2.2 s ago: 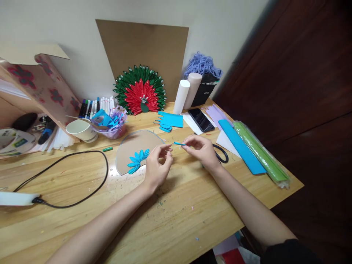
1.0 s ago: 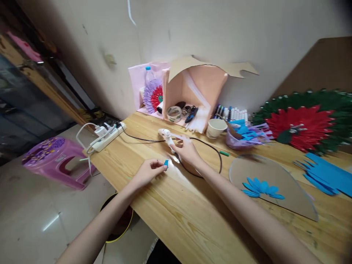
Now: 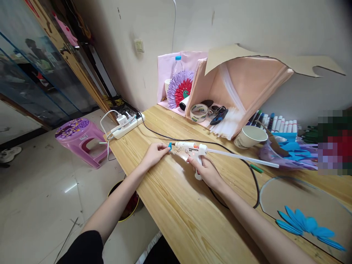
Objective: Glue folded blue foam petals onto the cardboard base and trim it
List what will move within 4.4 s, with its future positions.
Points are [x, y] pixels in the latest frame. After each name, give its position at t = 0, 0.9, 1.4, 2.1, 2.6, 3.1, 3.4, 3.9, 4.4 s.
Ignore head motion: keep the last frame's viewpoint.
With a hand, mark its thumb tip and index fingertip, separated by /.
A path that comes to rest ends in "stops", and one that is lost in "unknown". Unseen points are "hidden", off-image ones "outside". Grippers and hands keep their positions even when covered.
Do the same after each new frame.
folded blue foam petal: [170, 147] [171, 148] [171, 147] [168, 147] [205, 170] outside outside outside outside
white hot glue gun: [191, 149] [190, 149] [191, 149] [193, 133] [190, 139] [193, 135] stops
left hand: [172, 148]/[172, 152] [172, 149]/[172, 153] [172, 149]/[172, 152] [170, 150]/[169, 153] [207, 171]/[202, 175] outside/[335, 254] outside outside outside
right hand: [189, 158]/[189, 163] [189, 157]/[190, 166] [189, 156]/[191, 165] [188, 140]/[187, 146] [196, 151]/[196, 146] outside outside outside outside

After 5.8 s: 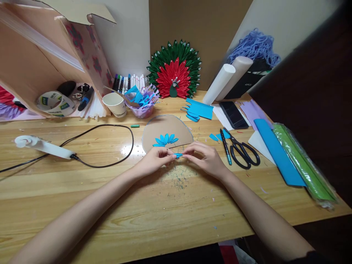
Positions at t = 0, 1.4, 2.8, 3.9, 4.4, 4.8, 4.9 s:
left hand: [178, 156]/[176, 163] [177, 156]/[176, 163] [178, 156]/[176, 163] [178, 157]/[176, 164] [173, 147]/[173, 160] [173, 153]/[171, 148] [175, 156]/[174, 150]
right hand: [184, 156]/[184, 156] [184, 158]/[184, 159] [185, 158]/[182, 156] [185, 158]/[185, 159] [187, 153]/[186, 154] stops

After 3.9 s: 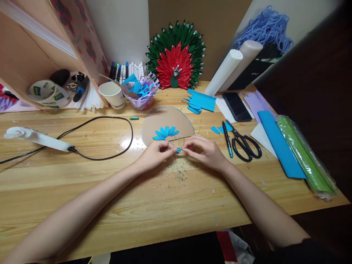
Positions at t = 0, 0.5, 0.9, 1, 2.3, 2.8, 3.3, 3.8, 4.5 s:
folded blue foam petal: [179, 150] [177, 145] [179, 143] [178, 144] [179, 144] [174, 141] [183, 153] [184, 150] [178, 132]
left hand: [178, 150]/[176, 156] [174, 140]/[174, 153] [174, 146]/[172, 141] [175, 149]/[174, 142] [172, 148]/[175, 145] [171, 142]/[169, 143] [179, 153]/[181, 148] [180, 146]/[183, 141] [165, 140]/[168, 138]
right hand: [186, 151]/[185, 152] [187, 145]/[187, 146] [189, 143]/[188, 144] [188, 144]/[188, 145] [184, 144]/[184, 146] [193, 137]/[192, 135] [183, 149]/[182, 147] [184, 149]/[184, 145] [181, 132]/[184, 130]

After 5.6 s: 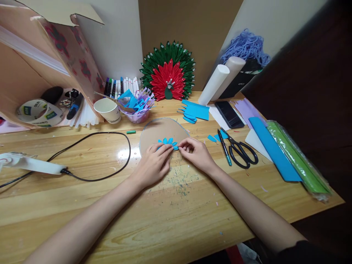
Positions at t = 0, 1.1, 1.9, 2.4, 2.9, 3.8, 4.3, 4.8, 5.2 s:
folded blue foam petal: [176, 148] [173, 148] [171, 147] [171, 148] [171, 147] [174, 147] [174, 147] [172, 154] [188, 130]
semicircular cardboard base with blue petals: [164, 135] [164, 135] [164, 135] [164, 135] [164, 135] [164, 135] [164, 135] [166, 140] [184, 114]
left hand: [169, 160]/[177, 150] [166, 156]/[171, 145] [165, 156]/[170, 145] [166, 156]/[169, 146] [165, 156]/[170, 145] [165, 156]/[170, 145] [164, 153]/[160, 137] [166, 157]/[148, 131] [155, 144]/[135, 128]
right hand: [180, 148]/[179, 148] [179, 147]/[178, 148] [176, 147]/[175, 149] [175, 147]/[174, 149] [175, 146]/[174, 148] [180, 146]/[180, 147] [181, 143]/[177, 142] [186, 139]/[186, 135] [211, 122]/[209, 123]

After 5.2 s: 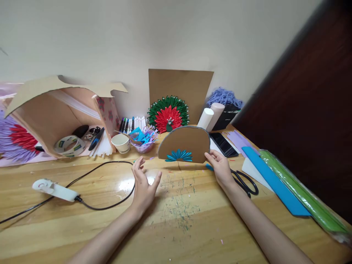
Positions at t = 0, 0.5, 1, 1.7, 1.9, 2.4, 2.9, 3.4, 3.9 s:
folded blue foam petal: [188, 160] [183, 172] [184, 172] [186, 173] [187, 171] [186, 170] [187, 172] [185, 174] [183, 178]
semicircular cardboard base with blue petals: [184, 144] [175, 155] [176, 158] [178, 157] [179, 155] [178, 155] [178, 157] [176, 158] [175, 163]
left hand: [159, 172]/[144, 158] [156, 168]/[154, 161] [154, 167]/[155, 164] [154, 167]/[157, 163] [155, 167]/[157, 163] [157, 168]/[158, 167] [160, 169]/[159, 174] [159, 169]/[161, 172] [155, 168]/[156, 166]
right hand: [205, 153]/[204, 154] [199, 159]/[198, 161] [198, 157]/[197, 162] [201, 161]/[202, 166] [202, 159]/[204, 165] [202, 160]/[201, 164] [202, 163]/[202, 164] [202, 163]/[201, 167] [202, 164]/[201, 168]

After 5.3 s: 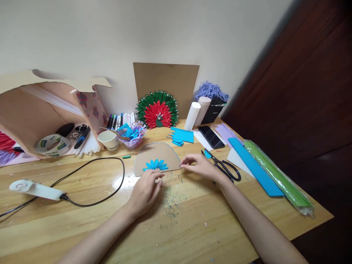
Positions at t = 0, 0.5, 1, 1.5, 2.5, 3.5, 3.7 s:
small blue foam petal: hidden [172, 185] [165, 183] [164, 181] [165, 183] stops
left hand: [159, 183]/[163, 177] [168, 188]/[168, 188] [163, 182]/[166, 180] [161, 182]/[166, 176] [163, 183]/[165, 184] stops
right hand: [182, 166]/[182, 167] [169, 190]/[171, 186] [165, 181]/[166, 180] [165, 180]/[165, 179] [167, 182]/[167, 184] stops

